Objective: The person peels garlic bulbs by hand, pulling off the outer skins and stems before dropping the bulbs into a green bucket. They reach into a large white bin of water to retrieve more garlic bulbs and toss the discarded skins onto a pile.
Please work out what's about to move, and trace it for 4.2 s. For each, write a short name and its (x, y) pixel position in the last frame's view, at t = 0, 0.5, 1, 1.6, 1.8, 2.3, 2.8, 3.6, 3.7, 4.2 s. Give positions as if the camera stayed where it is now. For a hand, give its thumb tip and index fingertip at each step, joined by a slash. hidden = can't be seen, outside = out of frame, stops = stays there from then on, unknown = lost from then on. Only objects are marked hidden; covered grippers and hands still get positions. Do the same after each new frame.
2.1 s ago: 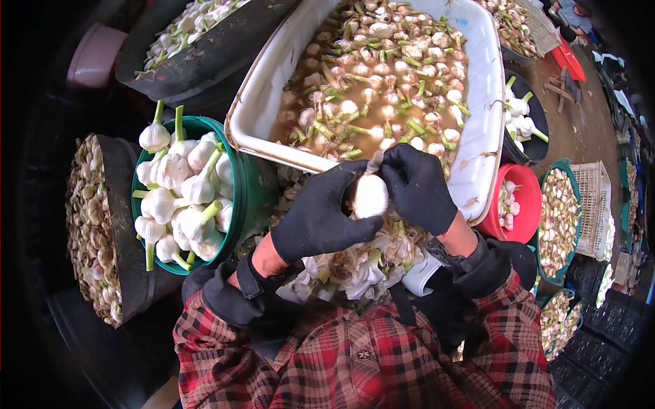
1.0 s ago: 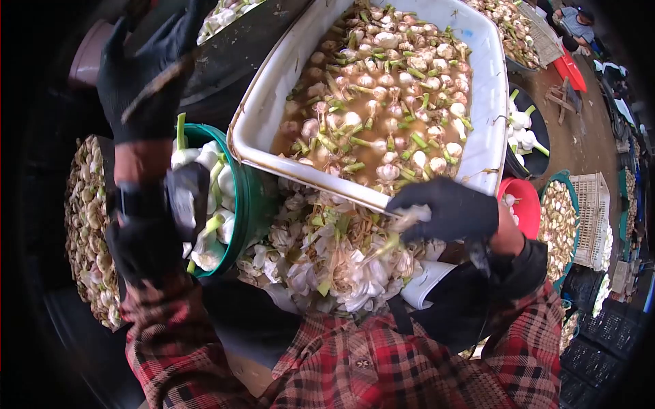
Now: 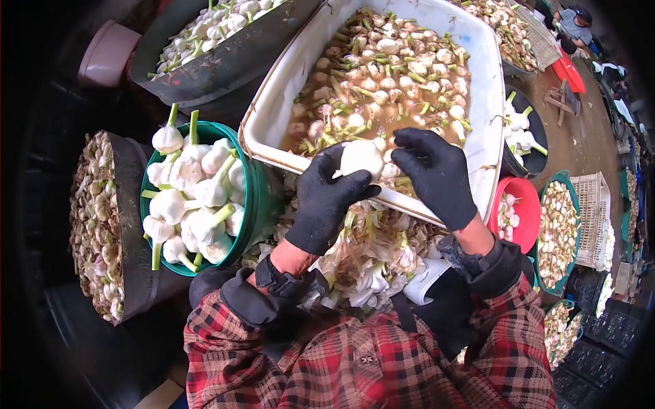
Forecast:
garlic bulb with green stem: (361, 160) (356, 168) (356, 169) (367, 179) (367, 176) (369, 188) (369, 192) (214, 16) (226, 24) hidden
left hand: (364, 171)/(354, 146) (365, 180)/(344, 156) (365, 183)/(346, 160) (365, 192)/(356, 160) (358, 181)/(363, 156) (379, 206)/(373, 186) (382, 207)/(376, 163) (179, 61)/(220, 16) (212, 48)/(268, 40) (346, 161)/(358, 159)
right hand: (397, 153)/(399, 134) (381, 173)/(383, 169) (380, 175)/(382, 171) (410, 163)/(416, 164) (418, 164)/(415, 157) (392, 187)/(394, 184) (386, 191)/(389, 186) (397, 263)/(384, 247) (405, 224)/(393, 210) (408, 145)/(404, 140)

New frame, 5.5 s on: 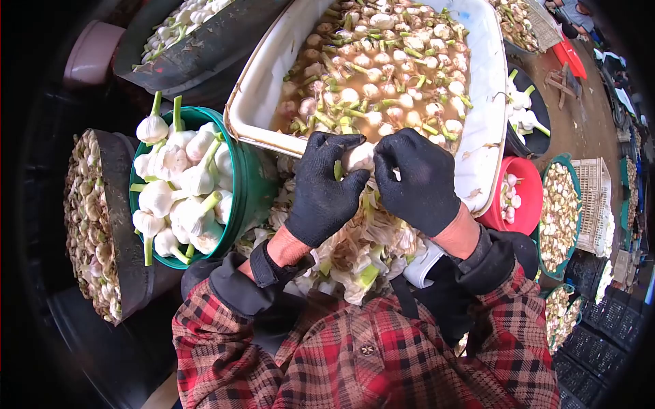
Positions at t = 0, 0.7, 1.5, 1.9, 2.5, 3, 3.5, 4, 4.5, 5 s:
garlic bulb with green stem: (359, 157) (365, 152) (359, 146) (355, 152) (365, 163) (362, 158) (366, 159) (366, 154) (376, 177) (363, 158)
left hand: (361, 173)/(358, 141) (374, 167)/(364, 145) (364, 162)/(350, 129) (366, 163)/(347, 126) (371, 180)/(360, 132) (364, 171)/(355, 130) (371, 173)/(361, 131) (375, 169)/(350, 136) (382, 192)/(381, 161) (368, 170)/(360, 140)
right hand: (386, 155)/(386, 148) (382, 146)/(378, 136) (388, 142)/(385, 130) (383, 156)/(383, 143) (390, 164)/(398, 163) (388, 163)/(393, 163) (410, 146)/(415, 145) (378, 154)/(372, 136) (387, 148)/(378, 149) (387, 154)/(388, 147)

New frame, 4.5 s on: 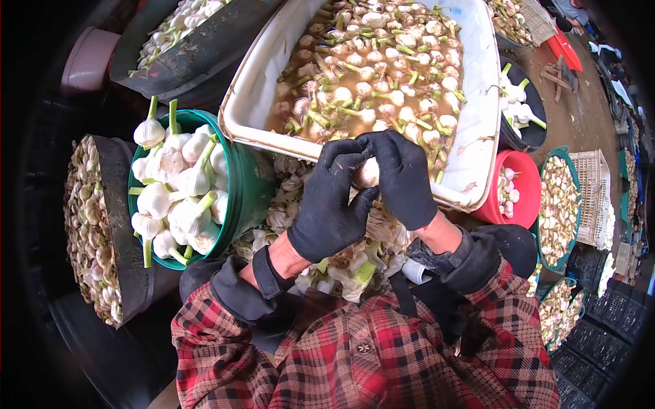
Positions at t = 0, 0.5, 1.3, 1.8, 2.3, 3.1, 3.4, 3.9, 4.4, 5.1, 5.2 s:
garlic bulb with green stem: (366, 172) (353, 153) (349, 146) (351, 162) (358, 162) (363, 172) (349, 157) (352, 160) (394, 140) (292, 77) outside
left hand: (374, 187)/(370, 155) (359, 165)/(350, 136) (352, 165)/(357, 134) (346, 156)/(362, 136) (365, 165)/(365, 147) (369, 188)/(362, 141) (356, 167)/(348, 117) (358, 169)/(352, 126) (338, 147)/(350, 119) (291, 79)/(295, 75) (169, 7)/outside
right hand: (377, 143)/(368, 144) (377, 149)/(379, 142) (411, 140)/(402, 127) (373, 169)/(376, 159) (379, 168)/(385, 165) (384, 160)/(385, 153) (400, 138)/(405, 136) (368, 171)/(368, 173) (384, 169)/(381, 161) (351, 292)/(341, 281) (369, 263)/(349, 245)

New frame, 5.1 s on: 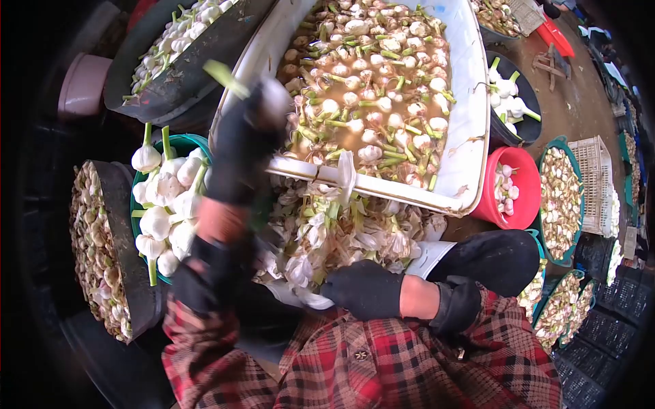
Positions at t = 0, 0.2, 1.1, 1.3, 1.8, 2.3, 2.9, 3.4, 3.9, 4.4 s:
garlic bulb with green stem: (268, 100) (162, 12) hidden hidden hidden hidden hidden hidden hidden hidden
garlic bulb with green stem: hidden hidden (390, 102) (346, 147) (336, 162) (346, 177) (335, 163) (341, 186) (355, 196) (341, 187)
left hand: (267, 103)/(272, 98) (143, 47)/(186, 26) (374, 210)/(371, 185) (341, 160)/(344, 152) (345, 173)/(329, 149) (340, 192)/(340, 158) (321, 184)/(327, 153) (362, 197)/(351, 182) (359, 220)/(357, 164) (351, 193)/(343, 160)
right hand: (344, 302)/(334, 293) (360, 274)/(339, 258) (390, 118)/(387, 82) (353, 166)/(343, 112) (361, 167)/(361, 161) (377, 169)/(384, 166) (358, 196)/(356, 166) (362, 200)/(362, 194) (375, 179)/(368, 180) (366, 181)/(365, 175)

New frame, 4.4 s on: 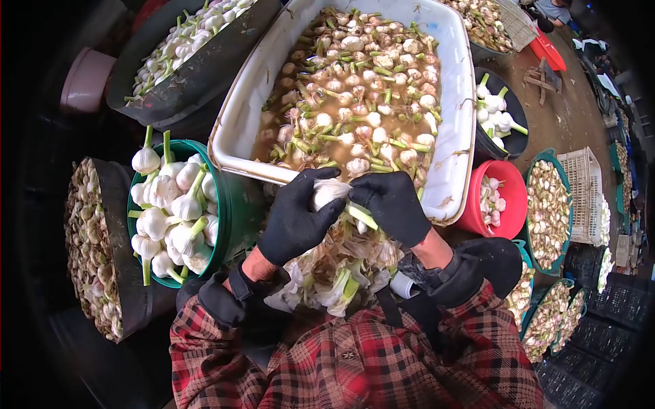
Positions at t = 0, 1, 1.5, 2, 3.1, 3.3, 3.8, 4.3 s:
garlic bulb with green stem: hidden hidden hidden (297, 150) (307, 170) (309, 172) (310, 171) (322, 184)
left hand: (341, 201)/(334, 171) (139, 72)/(174, 50) (219, 141)/(238, 126) (269, 152)/(290, 141) (312, 181)/(297, 152) (302, 178)/(302, 150) (314, 183)/(313, 148) (328, 201)/(325, 172)
right hand: (355, 191)/(354, 185) (360, 250)/(346, 220) (315, 165)/(323, 154) (335, 155)/(330, 142) (331, 167)/(337, 166) (364, 148)/(367, 145) (335, 173)/(335, 161) (342, 177)/(345, 172)

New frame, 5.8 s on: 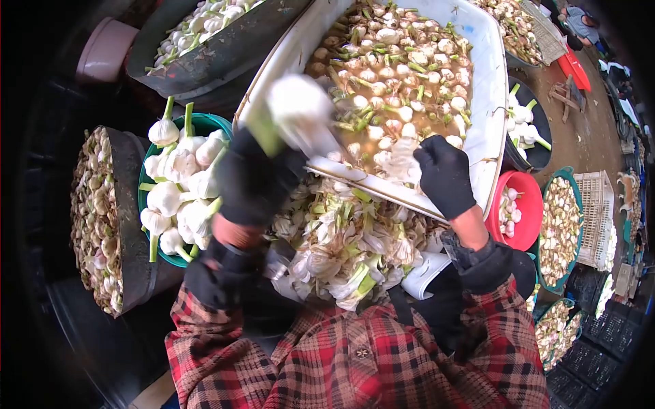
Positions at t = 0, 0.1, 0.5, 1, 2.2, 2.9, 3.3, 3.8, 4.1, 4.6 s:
garlic bulb with green stem: (298, 105) (203, 34) (202, 104) hidden hidden hidden (256, 212) hidden hidden hidden
small garlic bulb with green stem: hidden hidden hidden hidden (240, 259) (240, 257) (227, 263) (232, 242) (271, 217) (355, 164)
left hand: (293, 139)/(285, 100) (184, 95)/(229, 54) (377, 266)/(387, 248) (373, 251)/(374, 232) (250, 279)/(236, 237) (252, 283)/(235, 237) (236, 279)/(220, 245) (238, 253)/(224, 221) (277, 234)/(260, 195) (362, 175)/(350, 146)
right hand: (415, 156)/(418, 155) (392, 197)/(390, 186) (385, 137)/(387, 128) (372, 141)/(385, 130) (292, 174)/(297, 174) (295, 177)/(298, 176) (274, 223)/(268, 212) (171, 68)/(154, 32) (315, 190)/(304, 161) (381, 171)/(382, 163)

